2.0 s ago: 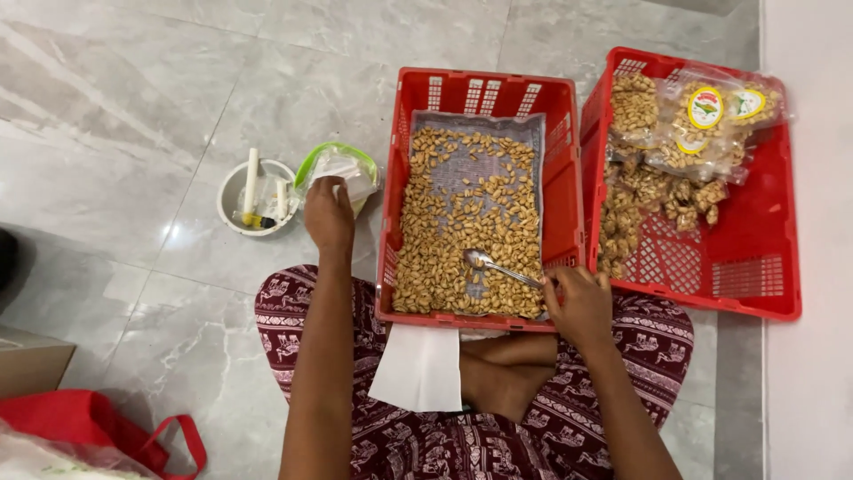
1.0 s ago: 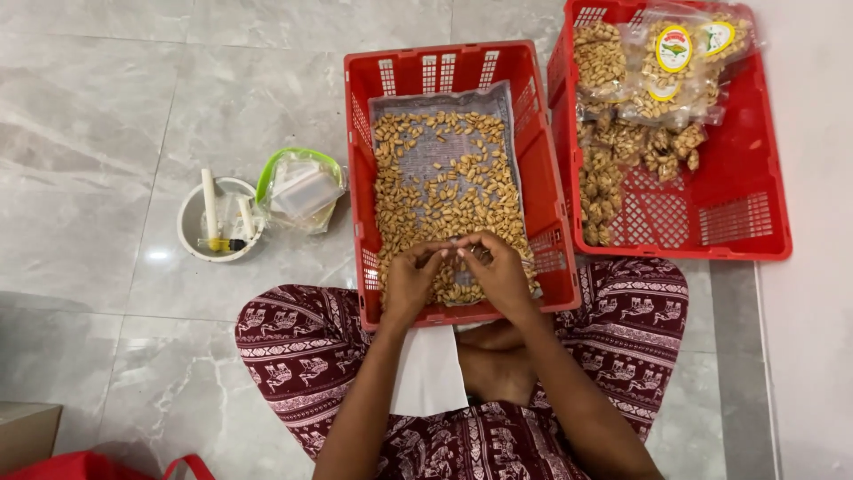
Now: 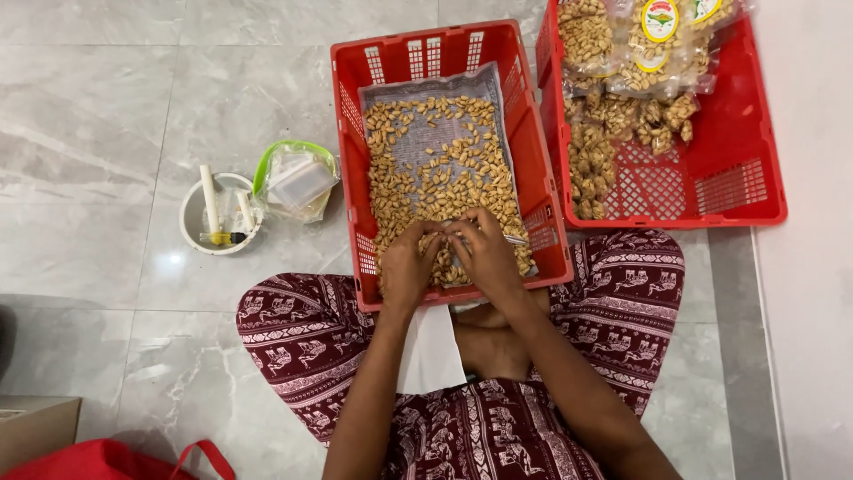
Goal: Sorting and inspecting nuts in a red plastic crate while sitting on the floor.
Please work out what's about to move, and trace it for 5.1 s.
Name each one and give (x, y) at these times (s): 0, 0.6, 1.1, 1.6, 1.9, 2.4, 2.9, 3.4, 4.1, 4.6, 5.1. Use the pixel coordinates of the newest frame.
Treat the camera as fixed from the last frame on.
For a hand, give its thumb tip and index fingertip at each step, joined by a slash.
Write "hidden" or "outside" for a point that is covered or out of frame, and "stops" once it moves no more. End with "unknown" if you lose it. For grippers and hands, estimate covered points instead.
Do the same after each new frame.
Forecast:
small clear plastic bag: (444, 233) (445, 232) (446, 233) (440, 235) (431, 235) (425, 238) (426, 239) (445, 244) (442, 244) (448, 246) (443, 239)
left hand: (438, 240)/(435, 231) (432, 240)/(442, 229) (430, 239)/(443, 234) (416, 230)/(425, 221) (412, 226)/(419, 215) (407, 222)/(399, 207) (405, 224)/(403, 209) (440, 256)/(448, 221) (441, 251)/(446, 223) stops
right hand: (455, 239)/(451, 234) (455, 231)/(455, 230) (456, 239)/(454, 234) (453, 235)/(447, 228) (448, 240)/(444, 234) (448, 248)/(437, 237) (452, 242)/(448, 230) (453, 236)/(442, 228) (452, 239)/(445, 250) (458, 233)/(451, 247) (504, 213)/(475, 218)

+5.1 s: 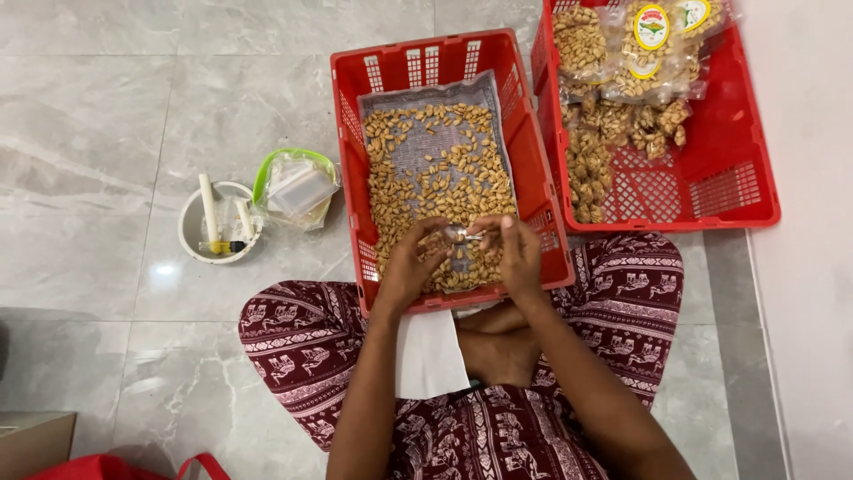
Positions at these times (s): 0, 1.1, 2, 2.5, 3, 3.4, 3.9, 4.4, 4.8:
metal spoon: (482, 237) (474, 250) (492, 204) (478, 206) (475, 201) (482, 235) (480, 269) (500, 197) (476, 202)
small clear plastic bag: (446, 243) (428, 236) (441, 241) (440, 240) (439, 240) (435, 240) (436, 240) (440, 238) (443, 236)
right hand: (507, 216)/(478, 221) (480, 255)/(479, 257) (504, 203)/(507, 201) (486, 201)/(484, 201) (490, 191)/(486, 195) (507, 237)/(493, 229) (495, 272)/(487, 274) (526, 204)/(516, 198) (508, 205)/(501, 199)

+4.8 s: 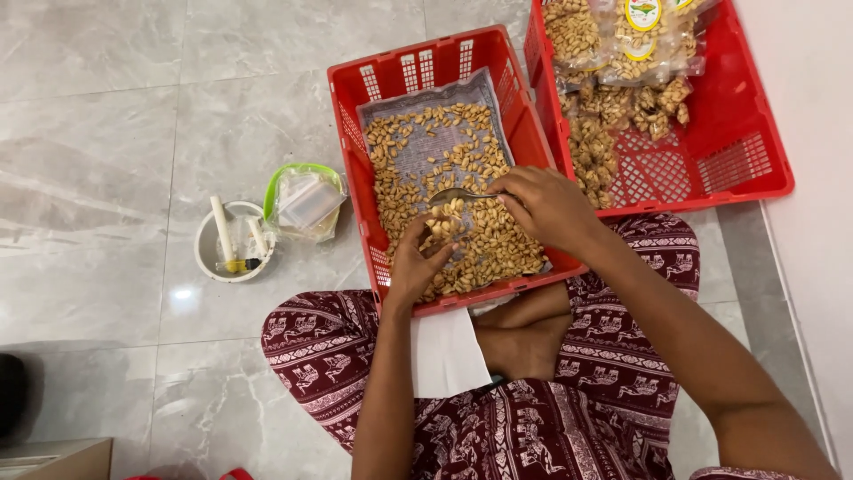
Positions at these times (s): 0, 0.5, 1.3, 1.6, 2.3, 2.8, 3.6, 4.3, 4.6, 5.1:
metal spoon: (472, 196) (488, 162) (454, 221) (459, 197) (461, 199) (459, 223) (488, 257) (486, 202) (499, 197) (493, 242)
small clear plastic bag: (443, 233) (447, 237) (454, 248) (460, 251) (456, 248) (456, 249) (449, 240) stops
left hand: (456, 250)/(440, 219) (455, 252)/(449, 215) (448, 256)/(457, 220) (479, 263)/(472, 220) (476, 260)/(469, 221) (468, 259)/(465, 230) (460, 255)/(457, 225) (459, 259)/(450, 231) (457, 257)/(450, 229) (454, 242)/(447, 213)
right hand: (503, 195)/(496, 190) (487, 183)/(489, 171) (458, 229)/(457, 222) (460, 202)/(463, 199) (466, 206)/(471, 200) (464, 228)/(465, 221) (502, 261)/(498, 265) (493, 203)/(493, 198) (511, 203)/(503, 199) (502, 249)/(491, 231)

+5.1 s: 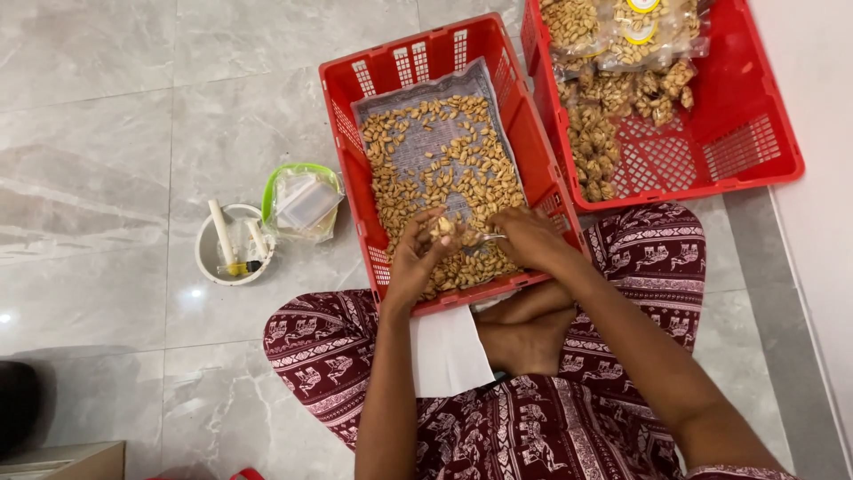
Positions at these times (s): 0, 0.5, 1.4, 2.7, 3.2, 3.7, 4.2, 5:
small clear plastic bag: (444, 231) (448, 231) (456, 235) (456, 239) (454, 242) (455, 244) (450, 241) (457, 238)
left hand: (452, 239)/(445, 209) (450, 239)/(441, 222) (452, 237)/(447, 224) (451, 236)/(444, 228) (448, 233)/(444, 228) (442, 233)/(444, 228) (442, 233)/(439, 227) (455, 244)/(450, 233)
right hand: (502, 243)/(491, 225) (451, 231)/(450, 226) (457, 240)/(453, 226) (459, 230)/(458, 222) (454, 235)/(454, 226) (458, 225)/(456, 227) (452, 243)/(448, 230) (456, 237)/(459, 234)

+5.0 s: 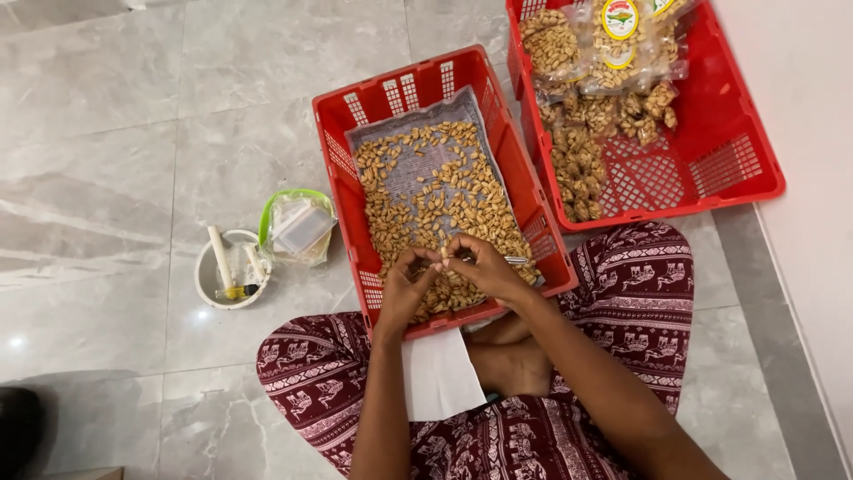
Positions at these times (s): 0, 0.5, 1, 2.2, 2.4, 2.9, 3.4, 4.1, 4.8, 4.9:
left hand: (443, 270)/(437, 259) (448, 273)/(437, 251) (442, 266)/(435, 260) (436, 263)/(430, 260) (440, 264)/(432, 261) (429, 260)/(423, 256) (437, 266)/(433, 261) stops
right hand: (443, 263)/(446, 260) (445, 258)/(448, 263) (450, 240)/(447, 250) (423, 281)/(451, 294) (423, 279)/(450, 295) (432, 277)/(430, 261) (443, 254)/(443, 260) (441, 258)/(442, 250) (441, 263)/(444, 259) (442, 262)/(444, 260)

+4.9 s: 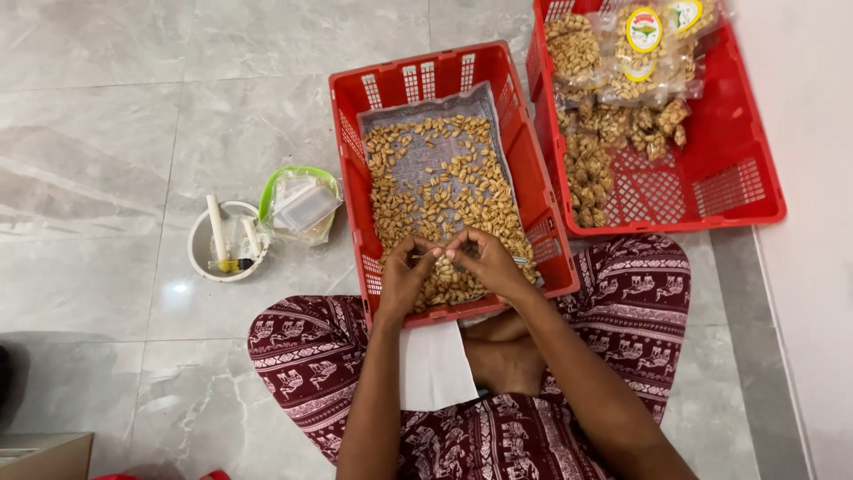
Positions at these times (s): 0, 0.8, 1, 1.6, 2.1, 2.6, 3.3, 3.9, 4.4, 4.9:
small clear plastic bag: (444, 267) (445, 262) (447, 262) (445, 254) (445, 251) (446, 247) (447, 265) stops
left hand: (441, 256)/(436, 253) (446, 252)/(441, 249) (445, 253)/(440, 249) (442, 248)/(423, 242) (442, 251)/(439, 246) (441, 248)/(437, 247) (443, 252)/(440, 253) stops
right hand: (446, 253)/(448, 252) (441, 266)/(447, 277) (445, 278)/(448, 283) (434, 269)/(436, 238) (445, 256)/(438, 242) (442, 252)/(445, 251) (445, 244)/(439, 251) (449, 251)/(450, 251) (451, 248)/(451, 249) (451, 256)/(453, 252)

